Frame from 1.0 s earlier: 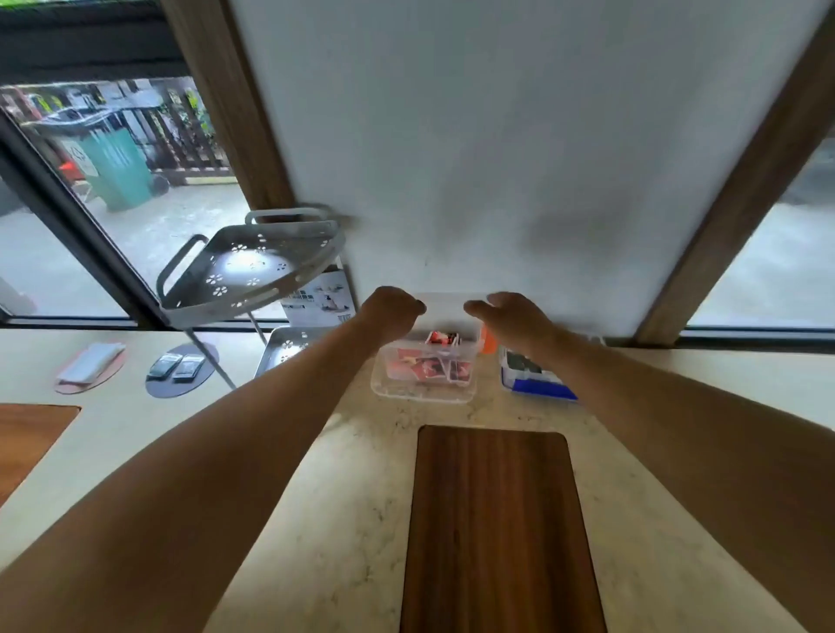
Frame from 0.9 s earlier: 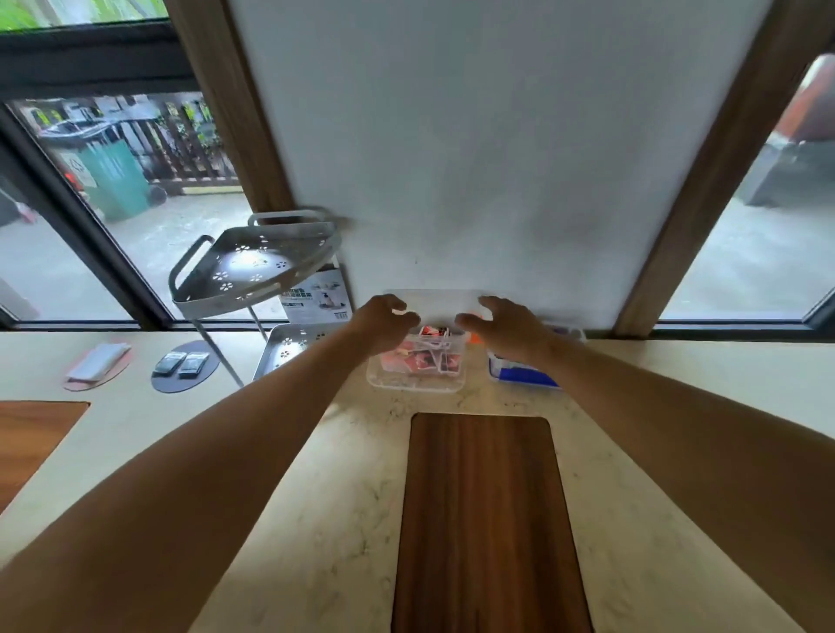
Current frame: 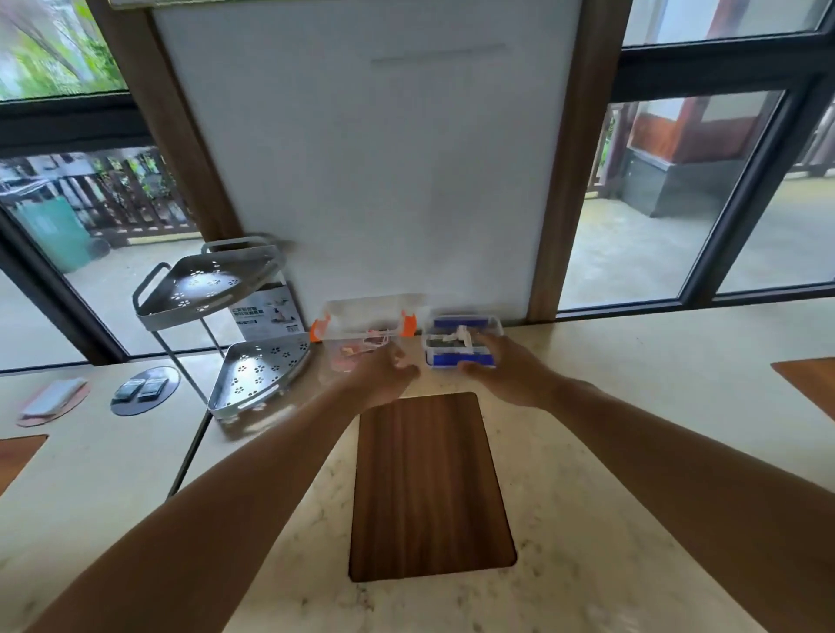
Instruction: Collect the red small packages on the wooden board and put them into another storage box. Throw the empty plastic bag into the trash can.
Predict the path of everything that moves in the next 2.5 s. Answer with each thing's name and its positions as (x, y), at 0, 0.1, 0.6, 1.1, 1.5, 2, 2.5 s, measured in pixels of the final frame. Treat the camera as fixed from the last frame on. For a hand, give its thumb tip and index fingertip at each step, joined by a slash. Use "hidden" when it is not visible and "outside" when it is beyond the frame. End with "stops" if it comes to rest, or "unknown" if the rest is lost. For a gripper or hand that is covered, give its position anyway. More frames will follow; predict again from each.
left hand: (421, 368)/(411, 358) (440, 381)/(430, 373) (610, 551)/(591, 532) outside outside outside outside
right hand: (456, 365)/(459, 348) (478, 382)/(481, 370) (649, 598)/(653, 592) outside outside outside outside

